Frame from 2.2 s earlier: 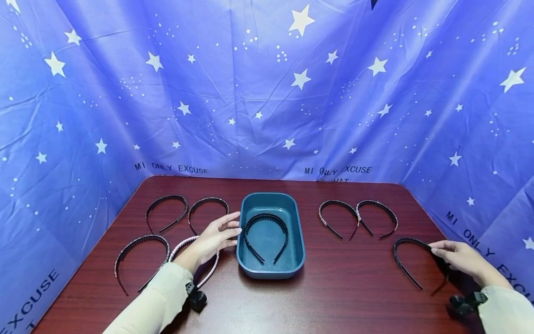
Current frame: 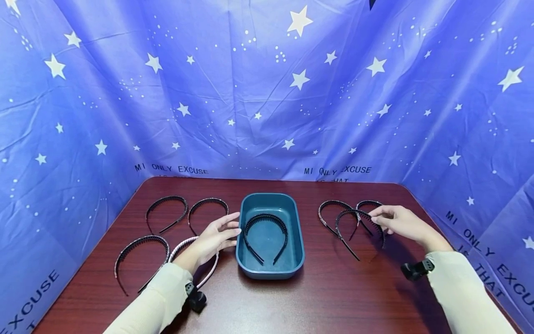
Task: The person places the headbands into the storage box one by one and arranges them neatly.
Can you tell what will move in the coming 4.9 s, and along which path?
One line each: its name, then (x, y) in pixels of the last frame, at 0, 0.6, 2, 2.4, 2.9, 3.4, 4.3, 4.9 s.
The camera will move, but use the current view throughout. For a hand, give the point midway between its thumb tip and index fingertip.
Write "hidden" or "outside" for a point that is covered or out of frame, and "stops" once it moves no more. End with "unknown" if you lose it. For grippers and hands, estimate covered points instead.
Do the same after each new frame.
plain black headband: (360, 232) (337, 225) (285, 224) (275, 226) (270, 226) (267, 231) stops
right hand: (375, 218) (352, 209) (304, 209) (295, 210) (287, 210) (283, 212) (281, 215) (281, 216)

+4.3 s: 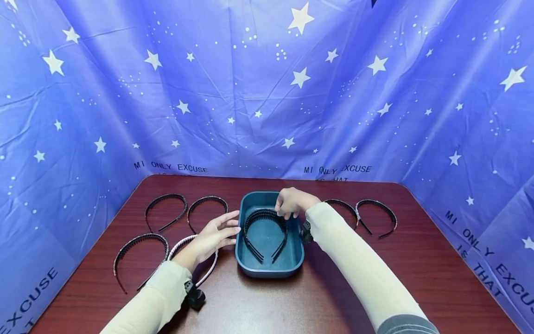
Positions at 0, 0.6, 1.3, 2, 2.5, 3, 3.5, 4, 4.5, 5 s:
right hand: (281, 214) (281, 215) (280, 215) (279, 214) (280, 206) (285, 201) (297, 199) (314, 199) (334, 198) (346, 199)

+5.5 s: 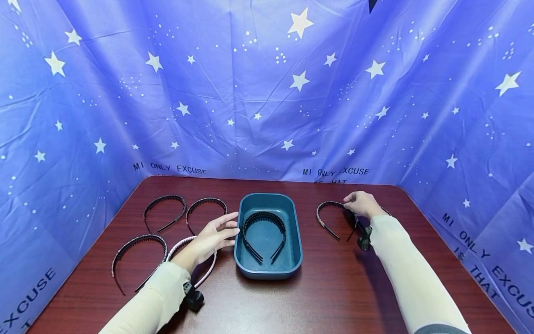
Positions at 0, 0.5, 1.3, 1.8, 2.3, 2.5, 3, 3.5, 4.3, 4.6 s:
black headband with pink and pale beads: (336, 220) (336, 219) (338, 220) (337, 219) (336, 219) (336, 219) (335, 218) (334, 217) (328, 215) (326, 214)

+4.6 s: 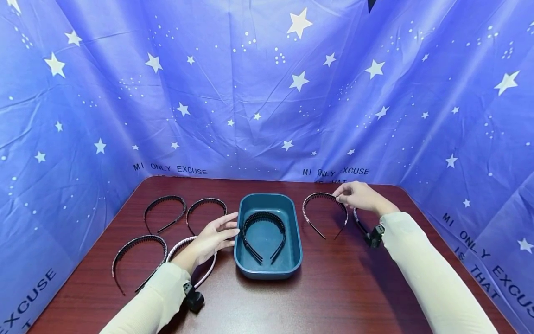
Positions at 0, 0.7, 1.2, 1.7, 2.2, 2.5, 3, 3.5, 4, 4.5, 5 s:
black headband with pink and pale beads: (325, 214) (312, 214) (297, 216) (282, 220) (272, 222) (269, 224) (265, 228) (264, 231) stops
right hand: (341, 199) (328, 197) (314, 199) (299, 204) (291, 207) (288, 208) (283, 212) (280, 214) stops

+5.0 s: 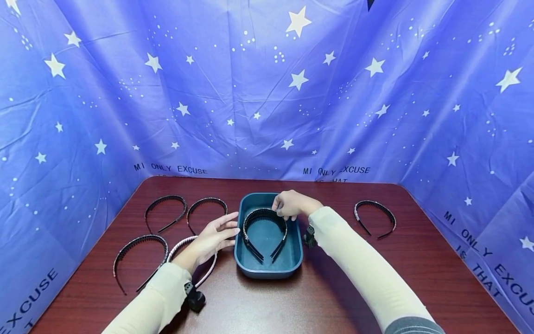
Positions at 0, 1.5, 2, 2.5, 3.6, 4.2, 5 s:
right hand: (279, 213) (280, 210) (287, 207) (298, 208) (350, 199) (379, 200) (397, 210)

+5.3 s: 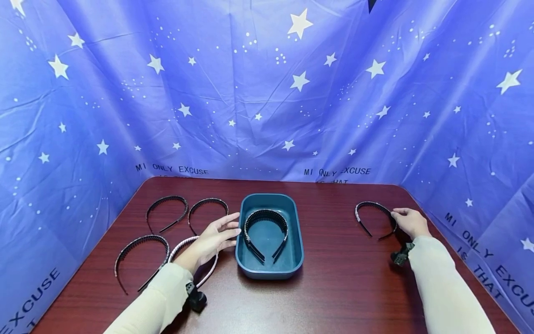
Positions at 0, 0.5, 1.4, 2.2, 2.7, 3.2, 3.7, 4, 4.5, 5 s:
black headband with lilac beads: (375, 219) (375, 219) (376, 219) (375, 218) (374, 217) (369, 216) (358, 214) (348, 214) (333, 213) (317, 213)

